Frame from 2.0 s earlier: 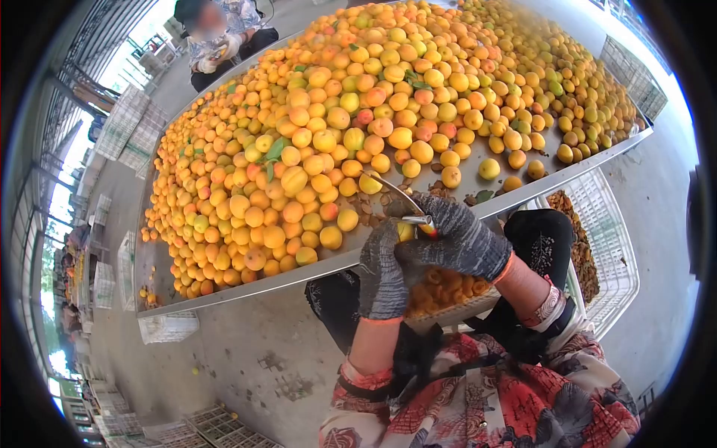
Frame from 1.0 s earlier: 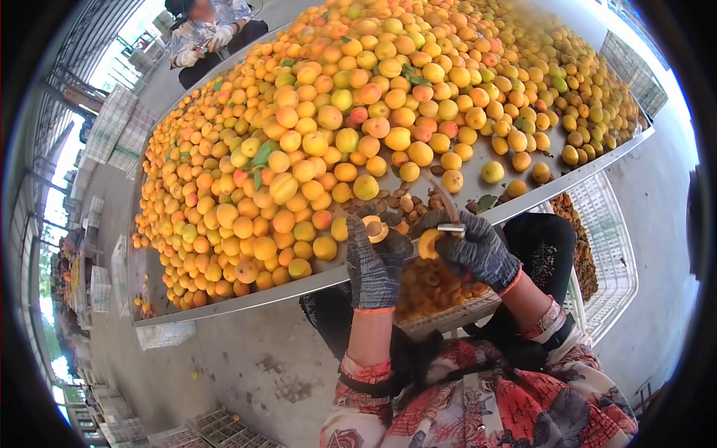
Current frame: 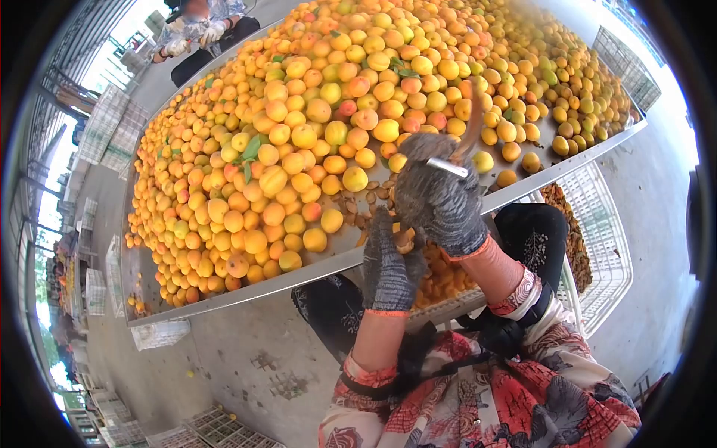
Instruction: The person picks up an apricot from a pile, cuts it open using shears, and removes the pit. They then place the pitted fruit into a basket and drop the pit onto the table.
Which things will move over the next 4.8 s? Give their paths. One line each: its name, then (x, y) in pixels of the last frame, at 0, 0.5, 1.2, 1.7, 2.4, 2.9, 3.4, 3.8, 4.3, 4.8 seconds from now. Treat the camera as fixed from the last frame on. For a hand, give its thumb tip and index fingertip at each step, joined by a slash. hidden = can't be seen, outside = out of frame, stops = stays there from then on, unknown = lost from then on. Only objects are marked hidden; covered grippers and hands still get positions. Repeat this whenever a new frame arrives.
red-handled curved cutting tool: (448, 167) (436, 145) (403, 231) (406, 207) (391, 207) (427, 180) (394, 186) (366, 191) (424, 175) (375, 240)
yellow-orange apricot: (402, 237) (393, 225) hidden hidden (368, 209) (372, 245) hidden hidden hidden hidden
yellow apricot: (354, 178) (354, 178) (354, 178) (354, 178) (354, 178) (354, 178) (353, 178) (343, 201) (320, 229) (336, 228)
left hand: (379, 211)/(392, 211) (375, 199)/(392, 194) (374, 221)/(388, 214) (386, 216)/(380, 203) (354, 202)/(361, 196) (349, 231)/(368, 220) (412, 266)/(412, 251) (331, 231)/(333, 215) (325, 246)/(301, 215) (320, 248)/(348, 211)
right hand: (427, 179)/(413, 146) (428, 136)/(423, 124) (403, 243)/(388, 217) (398, 231)/(392, 200) (381, 232)/(371, 199) (409, 189)/(409, 178) (363, 192)/(354, 162) (362, 217)/(343, 180) (429, 186)/(419, 162) (391, 274)/(384, 229)

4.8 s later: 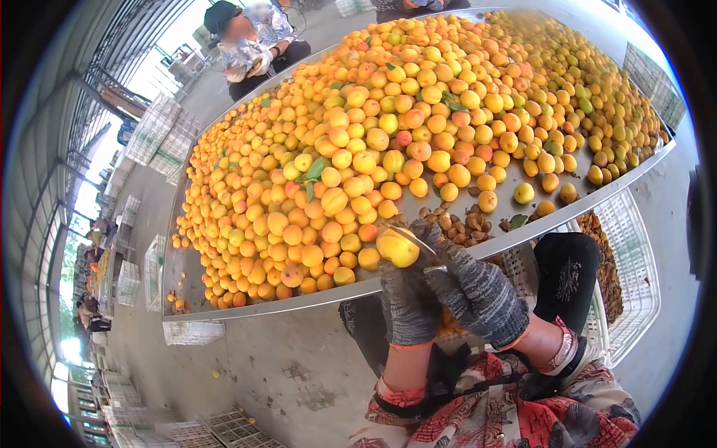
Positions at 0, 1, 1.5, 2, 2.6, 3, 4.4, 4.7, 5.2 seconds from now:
yellow apricot: (398, 246) (409, 256) (384, 261) (399, 253) (412, 250) (414, 246) (418, 239) (401, 242) (419, 244)
left hand: (384, 262)/(408, 232) (407, 268)/(412, 247) (388, 262)/(385, 241) (409, 264)/(393, 242) (405, 258)/(404, 246) (413, 257)/(401, 237) (426, 243)/(408, 227) (406, 240)/(392, 229) (424, 249)/(418, 240)
right hand: (443, 288)/(440, 248) (434, 298)/(435, 250) (444, 284)/(426, 258) (447, 275)/(437, 244) (447, 293)/(436, 274) (449, 290)/(440, 264) (452, 275)/(434, 258) (425, 261)/(409, 248) (453, 289)/(439, 267)

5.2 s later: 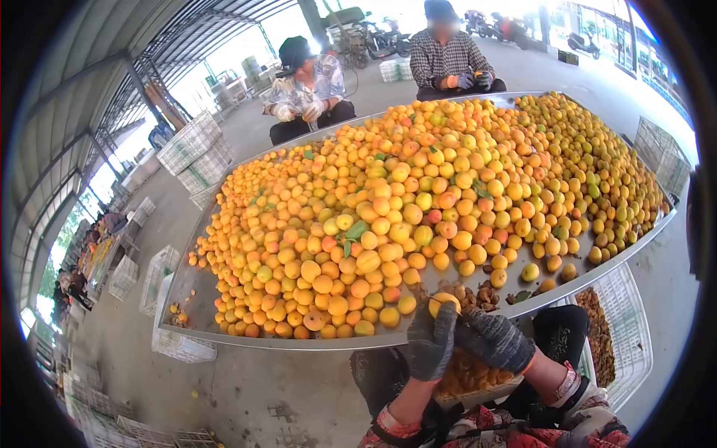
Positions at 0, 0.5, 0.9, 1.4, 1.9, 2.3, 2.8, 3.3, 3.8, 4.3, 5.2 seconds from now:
red-handled curved cutting tool: hidden (455, 319) (470, 318) (461, 321) (452, 323) (485, 341) (489, 329) (482, 319) (482, 307) (493, 305) (486, 317)
yellow apricot: (445, 305) (448, 309) (459, 305) (449, 312) (452, 324) (422, 314) (473, 341) (471, 333) (448, 324) (452, 325) (460, 327)
left hand: (448, 309)/(443, 302) (448, 310)/(444, 301) (466, 318)/(460, 299) (455, 318)/(449, 305) (461, 331)/(456, 318) (429, 315)/(428, 308) (473, 342)/(474, 333) (463, 337)/(463, 324) (442, 328)/(440, 318) (430, 332)/(431, 318) (461, 340)/(453, 322)
right hand: (465, 344)/(456, 326) (464, 343)/(454, 330) (476, 343)/(466, 328) (466, 344)/(456, 331) (473, 357)/(464, 349) (489, 354)/(481, 342) (477, 367)/(472, 325) (463, 356)/(468, 312) (459, 335)/(462, 304) (484, 326)/(481, 305) (479, 337)/(473, 317)

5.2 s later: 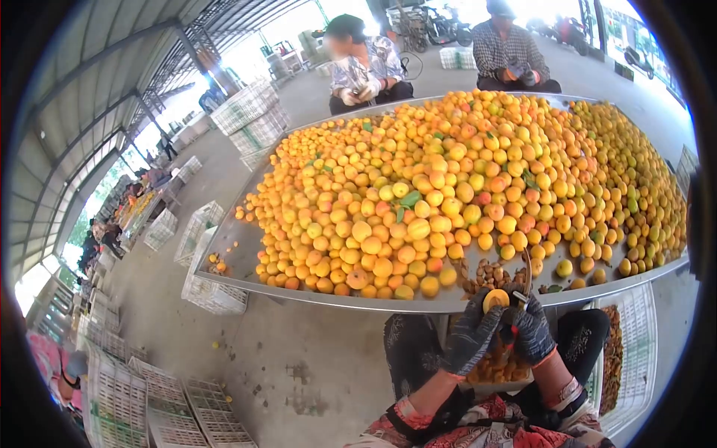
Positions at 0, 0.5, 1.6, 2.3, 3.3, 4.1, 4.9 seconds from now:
red-handled curved cutting tool: (521, 296) (524, 295) (549, 283) (541, 282) (500, 293) (541, 269) (514, 228)
yellow apricot: (496, 301) (496, 300) (495, 309) hidden (465, 310) (471, 308) hidden
left hand: (496, 313)/(491, 296) (499, 310)/(490, 289) (496, 315)/(492, 298) (489, 317)/(491, 297) (466, 314)/(464, 300) (456, 298)/(471, 292) (474, 282)/(475, 276)
right hand: (512, 313)/(508, 295) (510, 306)/(507, 299) (541, 272)/(538, 263) (514, 283)/(513, 285) (481, 291)/(484, 295) (523, 257)/(519, 248) (498, 227)/(499, 224)

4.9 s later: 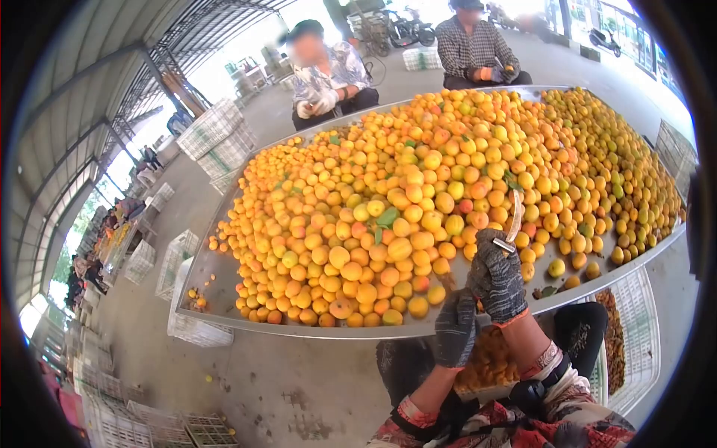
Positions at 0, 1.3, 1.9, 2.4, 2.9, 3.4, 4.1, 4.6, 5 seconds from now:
red-handled curved cutting tool: (505, 244) (463, 220) (466, 237) (463, 268) (463, 276) (474, 267) (195, 353) (465, 261) (512, 252)
yellow apricot: hidden hidden hidden hidden hidden hidden hidden (451, 288) (465, 299)
left hand: (466, 302)/(466, 295) (466, 277)/(461, 265) (453, 267)/(459, 262) (445, 274)/(446, 267) (462, 278)/(449, 265) (455, 283)/(451, 272) (425, 305)/(418, 294) (443, 283)/(444, 272) (455, 293)/(459, 281)
right hand: (488, 245)/(488, 240) (466, 228)/(456, 214) (460, 250)/(457, 237) (461, 273)/(455, 259) (465, 275)/(455, 269) (465, 280)/(462, 268) (210, 372)/(183, 328) (457, 277)/(452, 251) (502, 261)/(502, 248)

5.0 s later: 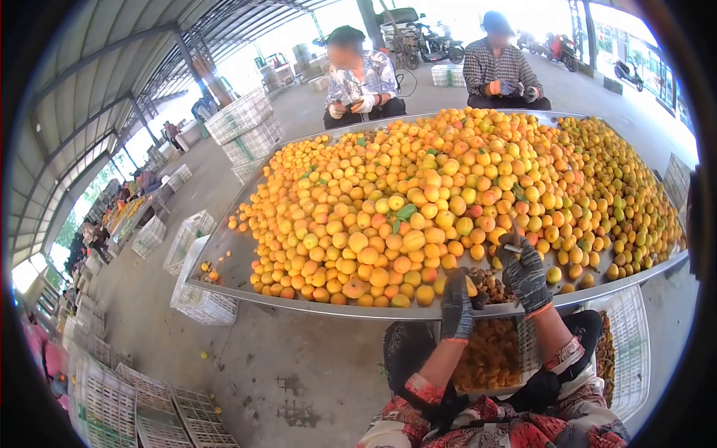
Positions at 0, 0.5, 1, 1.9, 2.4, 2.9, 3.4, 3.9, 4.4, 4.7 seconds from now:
red-handled curved cutting tool: (513, 246) (550, 270) (550, 286) (569, 278) (568, 288) (566, 291) (567, 289) (553, 281) (523, 288) (514, 295)
yellow apricot: (469, 286) (498, 303) (495, 312) hidden hidden hidden hidden hidden hidden hidden
large yellow apricot: hidden (497, 235) (497, 235) (497, 235) (497, 235) (502, 237) (503, 248) (499, 253) (490, 277) (489, 282)
left hand: (461, 277)/(466, 269) (488, 296)/(497, 288) (487, 303)/(492, 298) (497, 347)/(498, 333) (512, 256)/(509, 238) (513, 249)/(506, 234) (513, 247)/(503, 231) (498, 241)/(505, 241) (478, 249)/(496, 256) (475, 255)/(488, 258)
right hand: (504, 253)/(505, 242) (538, 266)/(540, 253) (529, 294)/(531, 282) (573, 278)/(565, 277) (576, 289)/(567, 286) (570, 300)/(563, 293) (568, 298)/(564, 289) (560, 291)/(553, 281) (523, 314)/(529, 288) (512, 319)/(518, 296)

